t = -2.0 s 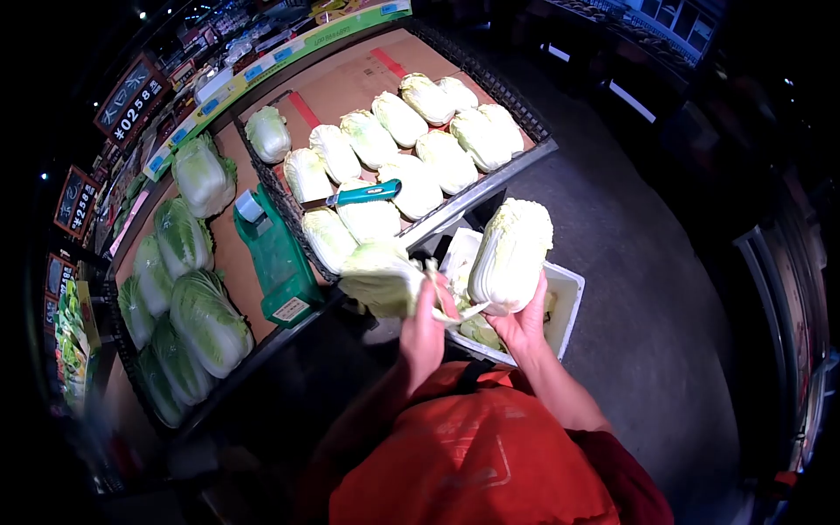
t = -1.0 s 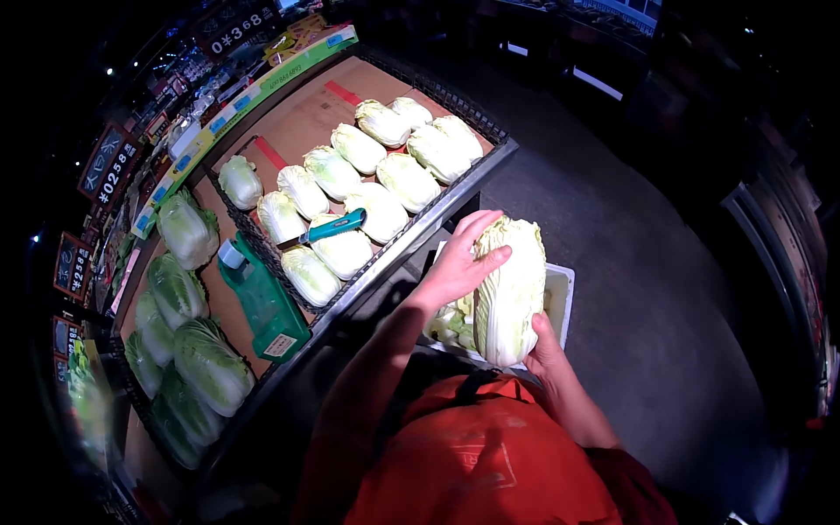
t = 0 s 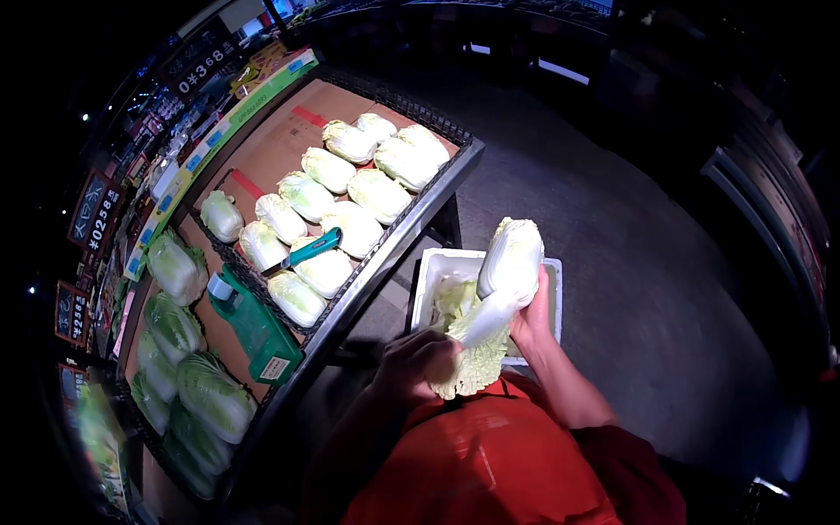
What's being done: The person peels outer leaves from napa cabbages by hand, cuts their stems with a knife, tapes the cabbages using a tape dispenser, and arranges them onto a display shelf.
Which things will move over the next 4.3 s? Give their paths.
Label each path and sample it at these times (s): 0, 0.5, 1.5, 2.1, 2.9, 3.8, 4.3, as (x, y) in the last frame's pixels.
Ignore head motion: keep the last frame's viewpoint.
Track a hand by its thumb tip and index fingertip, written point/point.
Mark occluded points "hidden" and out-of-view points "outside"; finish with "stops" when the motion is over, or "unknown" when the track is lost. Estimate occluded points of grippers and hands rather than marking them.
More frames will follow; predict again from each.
large pale napa cabbage: (512, 262) (543, 259) (417, 297) (401, 302) (365, 281) (388, 279) (404, 295)
pale cabbage leaf: (475, 346) (458, 285) hidden hidden hidden hidden hidden
pale cabbage leaf: hidden hidden hidden (430, 273) (571, 270) hidden hidden
left hand: (454, 378)/(456, 351) (441, 285)/(439, 269) (386, 314)/(436, 306) (367, 326)/(407, 305) (349, 307)/(396, 281) (347, 307)/(399, 272) (384, 341)/(402, 298)
right hand: (544, 265)/(508, 259) (569, 273)/(530, 263) (441, 225)/(437, 230) (463, 202)/(451, 204) (564, 269)/(570, 263) (413, 311)/(419, 262) (425, 282)/(422, 245)

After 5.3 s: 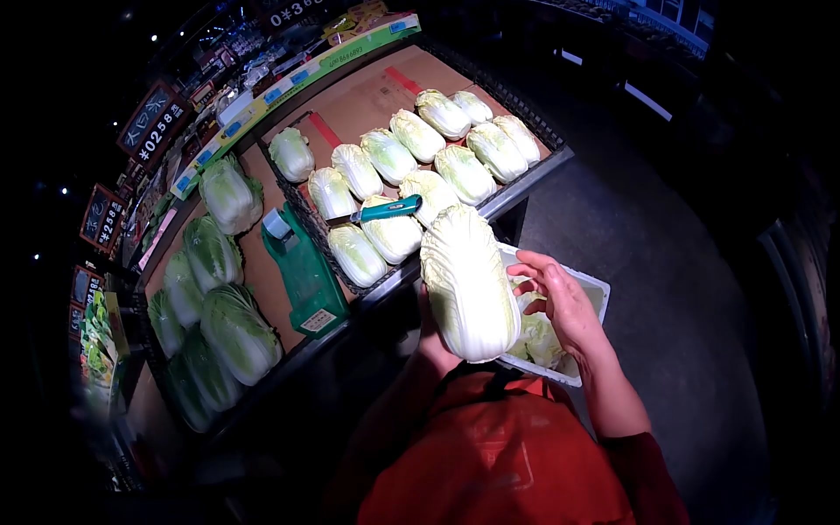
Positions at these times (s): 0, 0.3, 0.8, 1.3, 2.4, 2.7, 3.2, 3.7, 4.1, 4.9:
large pale napa cabbage: (469, 283) (479, 276) (466, 262) (528, 314) (551, 296) (545, 296) (539, 298) (548, 300) (539, 300) (538, 302)
pale cabbage leaf: hidden hidden hidden hidden hidden hidden (513, 323) (516, 342) (499, 337) (492, 332)
left hand: (416, 285)/(475, 261) (436, 264)/(493, 252) (426, 277)/(450, 253) (503, 333)/(482, 264) (544, 296)/(525, 270) (541, 309)/(522, 263) (506, 317)/(501, 271) (521, 333)/(513, 316) (487, 321)/(485, 306) (501, 317)/(495, 302)
right hand: (545, 264)/(518, 257) (551, 248)/(522, 252) (538, 285)/(520, 285) (558, 294)/(522, 295) (583, 298)/(550, 265) (572, 307)/(558, 255) (567, 306)/(550, 260) (571, 316)/(565, 265) (560, 316)/(560, 263) (547, 321)/(567, 263)

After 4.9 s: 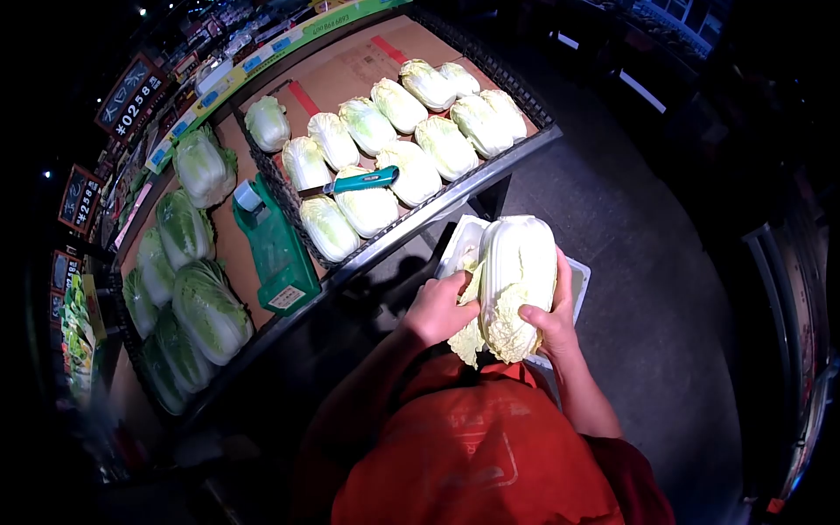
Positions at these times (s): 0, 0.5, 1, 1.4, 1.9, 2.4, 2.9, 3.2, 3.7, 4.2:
large pale napa cabbage: (517, 286) (517, 280) (522, 297) (548, 313) (552, 292) (519, 284) (494, 263) (493, 264) (478, 257) (492, 277)
pale cabbage leaf: (467, 315) (464, 304) (449, 290) (446, 277) (499, 263) hidden hidden hidden hidden hidden
left hand: (477, 299)/(471, 283) (468, 287)/(460, 280) (450, 281)/(455, 248) (450, 248)/(459, 244) (512, 256)/(525, 255) (501, 272)/(521, 264) (499, 277)/(476, 238) (499, 276)/(474, 240) (446, 250)/(478, 234) (473, 304)/(479, 260)
right hand: (526, 307)/(550, 245) (529, 299)/(548, 243) (544, 307)/(538, 261) (589, 306)/(543, 281) (589, 296)/(546, 275) (545, 284)/(536, 251) (526, 293)/(537, 284) (537, 288)/(541, 288) (558, 305)/(550, 296) (524, 295)/(499, 238)

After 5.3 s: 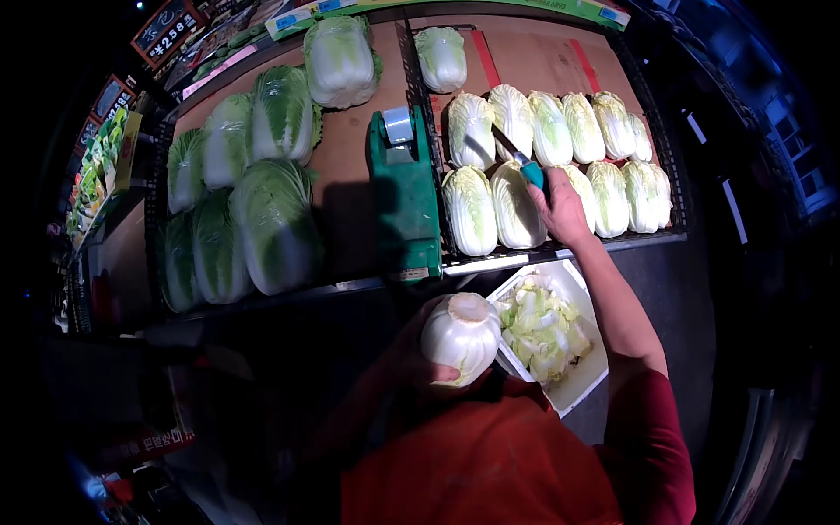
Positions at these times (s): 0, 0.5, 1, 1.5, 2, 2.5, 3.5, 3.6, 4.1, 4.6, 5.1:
large pale napa cabbage: (461, 340) (524, 355) (556, 382) (566, 389) (573, 393) (575, 397) (539, 373) (511, 363) (419, 368) (512, 345) (466, 403)
knife with teal handle: (522, 160) (555, 367) (569, 398) (601, 404) (581, 406) (595, 418) (587, 315) (569, 252) (549, 183) stops
left hand: (455, 376)/(454, 298) (518, 389)/(513, 320) (545, 401)/(555, 351) (552, 407)/(569, 359) (557, 409)/(576, 364) (557, 415)/(577, 370) (534, 392)/(532, 345) (521, 386)/(495, 342) (438, 373)/(385, 326) (500, 366)/(477, 317) (443, 427)/(419, 364)
right hand: (533, 188)/(544, 175) (556, 391)/(565, 381) (569, 420)/(585, 411) (607, 417)/(606, 420) (580, 427)/(593, 420) (598, 431)/(601, 423) (592, 336)/(598, 331) (579, 275)/(590, 266) (542, 199)/(553, 170) (540, 398)/(536, 313) (521, 425)/(489, 373)

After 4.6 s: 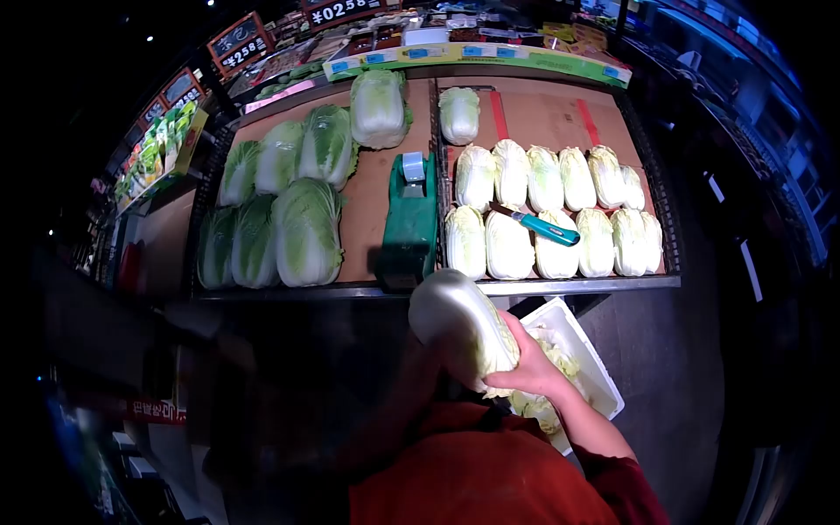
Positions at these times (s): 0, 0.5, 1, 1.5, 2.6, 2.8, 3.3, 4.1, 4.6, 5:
large pale napa cabbage: (465, 331) (421, 379) (321, 318) (317, 305) (388, 319) (389, 338) (400, 411) (399, 419) (391, 434) (388, 443)
strip of clear tape: hidden hidden hidden hidden (394, 418) (394, 443) (376, 368) (404, 392) (399, 361) (396, 356)
left hand: (447, 337)/(442, 308) (397, 394)/(392, 345) (268, 345)/(294, 332) (273, 330)/(296, 321) (337, 344)/(344, 286) (339, 364)/(343, 299) (362, 440)/(354, 370) (360, 431)/(366, 387) (338, 414)/(360, 418) (342, 429)/(362, 434)
right hand: (485, 382)/(492, 311) (468, 411)/(442, 351) (417, 247)/(397, 224) (392, 262)/(385, 246) (401, 495)/(392, 482) (405, 520)/(395, 509) (379, 350)/(388, 349) (403, 387)/(400, 381) (401, 293)/(395, 298) (400, 276)/(394, 282)

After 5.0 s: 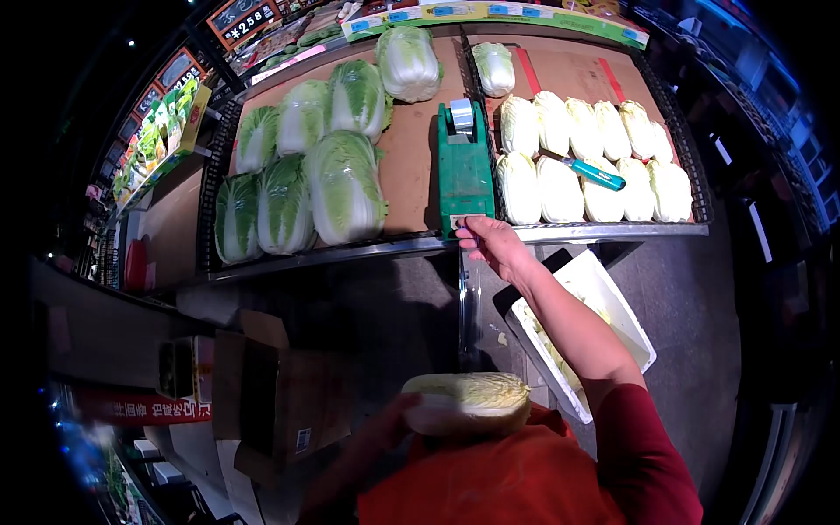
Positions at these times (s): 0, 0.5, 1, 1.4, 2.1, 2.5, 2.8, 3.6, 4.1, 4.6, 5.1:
large pale napa cabbage: (466, 403) (465, 391) (469, 359) (485, 322) (516, 364) (490, 328) (452, 265) (625, 113) (675, 123) (677, 130) (677, 130)
strip of clear tape: (469, 304) (466, 299) (470, 311) (508, 356) hidden hidden hidden hidden hidden hidden hidden
left hand: (415, 394)/(432, 398) (427, 377)/(446, 386) (430, 342)/(449, 350) (438, 310)/(460, 320) (470, 409)/(470, 321) (447, 376)/(447, 294) (414, 329)/(409, 256) (505, 196)/(479, 167) (503, 193)/(496, 177) (504, 190)/(499, 177) (503, 197)/(500, 183)
right hand: (469, 218)/(461, 225) (468, 228)/(462, 237) (478, 275)/(469, 284) (507, 397)/(503, 389) (569, 303)/(524, 317) (515, 321)/(501, 293) (476, 306)/(463, 263) (621, 128)/(638, 122) (674, 145)/(694, 130) (661, 154)/(673, 146) (658, 156)/(668, 148)

